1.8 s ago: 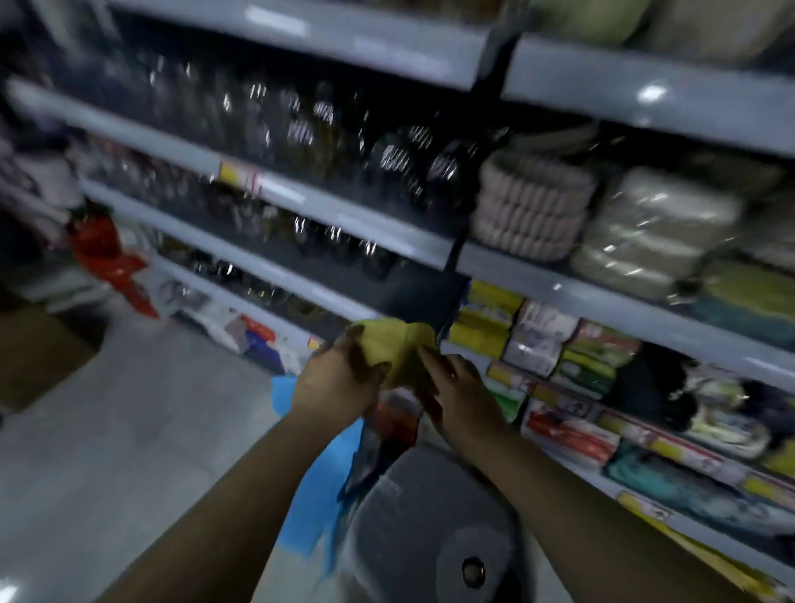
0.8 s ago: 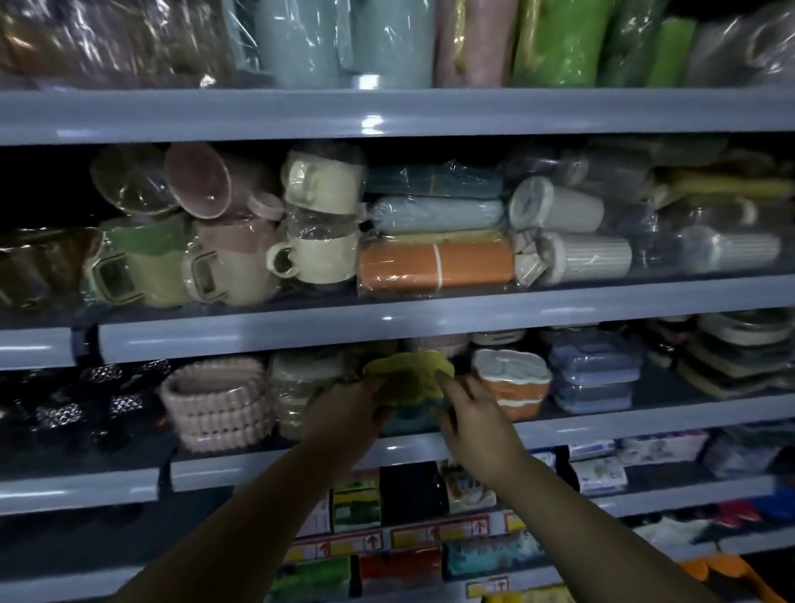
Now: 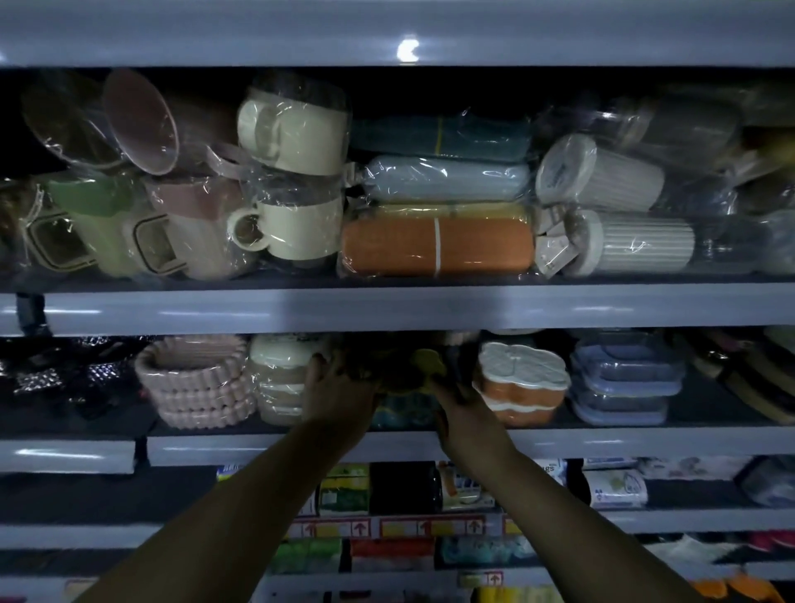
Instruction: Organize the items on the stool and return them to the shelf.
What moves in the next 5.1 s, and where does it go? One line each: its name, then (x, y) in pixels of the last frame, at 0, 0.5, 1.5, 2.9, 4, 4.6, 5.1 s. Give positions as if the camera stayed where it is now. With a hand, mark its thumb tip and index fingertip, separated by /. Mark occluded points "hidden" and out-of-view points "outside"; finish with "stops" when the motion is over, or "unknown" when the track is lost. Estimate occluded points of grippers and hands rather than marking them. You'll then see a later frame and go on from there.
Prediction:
stack of pink ribbed soap dishes: (196, 380) (196, 380) (196, 380) (179, 383) stops
left hand: (367, 423)/(372, 394) (370, 405)/(385, 352) (227, 413)/(211, 356) (142, 424)/(145, 393) (142, 408)/(128, 357) (142, 416)/(131, 362) (223, 435)/(232, 397)
right hand: (445, 410)/(428, 368) (434, 416)/(425, 367) (308, 405)/(303, 353) (178, 439)/(209, 400) (178, 412)/(191, 365) (174, 419)/(206, 365) (309, 433)/(320, 413)

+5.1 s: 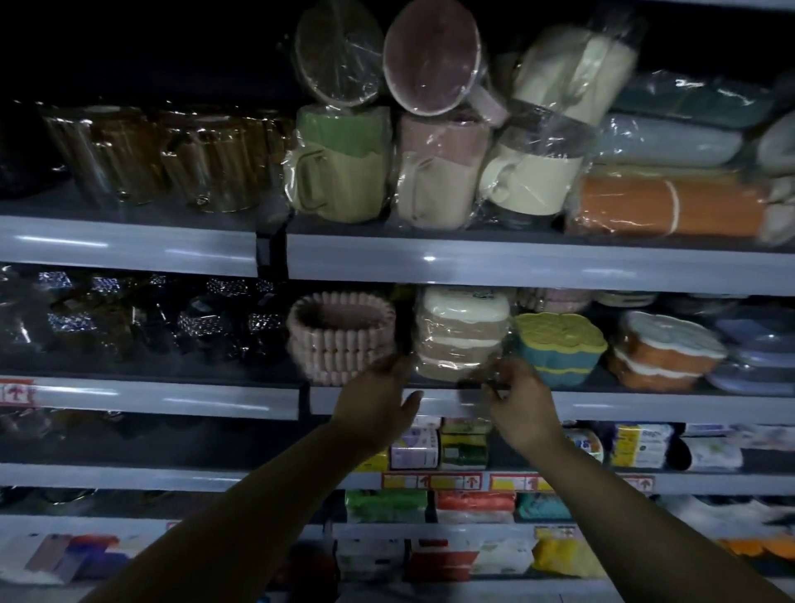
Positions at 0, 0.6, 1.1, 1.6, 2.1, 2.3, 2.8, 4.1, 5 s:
left hand: (421, 385)/(420, 350) (449, 398)/(427, 355) (436, 396)/(427, 366) (442, 373)/(409, 321) (460, 352)/(417, 295) (447, 330)/(432, 291) (447, 352)/(414, 312) (433, 364)/(435, 346) (425, 331)/(411, 299)
right hand: (488, 388)/(493, 370) (479, 386)/(479, 372) (490, 392)/(490, 375) (496, 376)/(498, 352) (515, 350)/(535, 313) (497, 344)/(505, 295) (510, 349)/(526, 336) (491, 365)/(494, 357) (482, 349)/(492, 312)

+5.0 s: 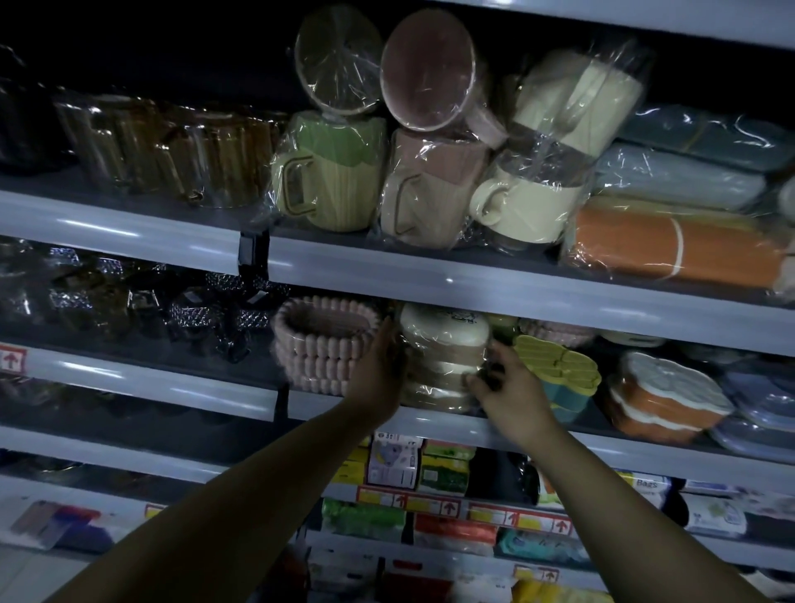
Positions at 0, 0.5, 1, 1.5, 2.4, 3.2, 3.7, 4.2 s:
teal soap box with yellow lid: (562, 404) (562, 404) (562, 404) (562, 404) (571, 410) (574, 408) (575, 407) (584, 410)
left hand: (407, 348)/(399, 313) (416, 352)/(400, 315) (410, 359)/(396, 319) (418, 368)/(406, 314) (525, 421)/(504, 380) (527, 404)/(507, 350) (528, 398)/(512, 352) (532, 400)/(505, 349)
right hand: (465, 374)/(482, 336) (467, 372)/(485, 335) (467, 373)/(483, 335) (479, 382)/(498, 338) (572, 400)/(577, 361) (575, 410)/(590, 360) (570, 412)/(589, 357) (597, 401)/(609, 356)

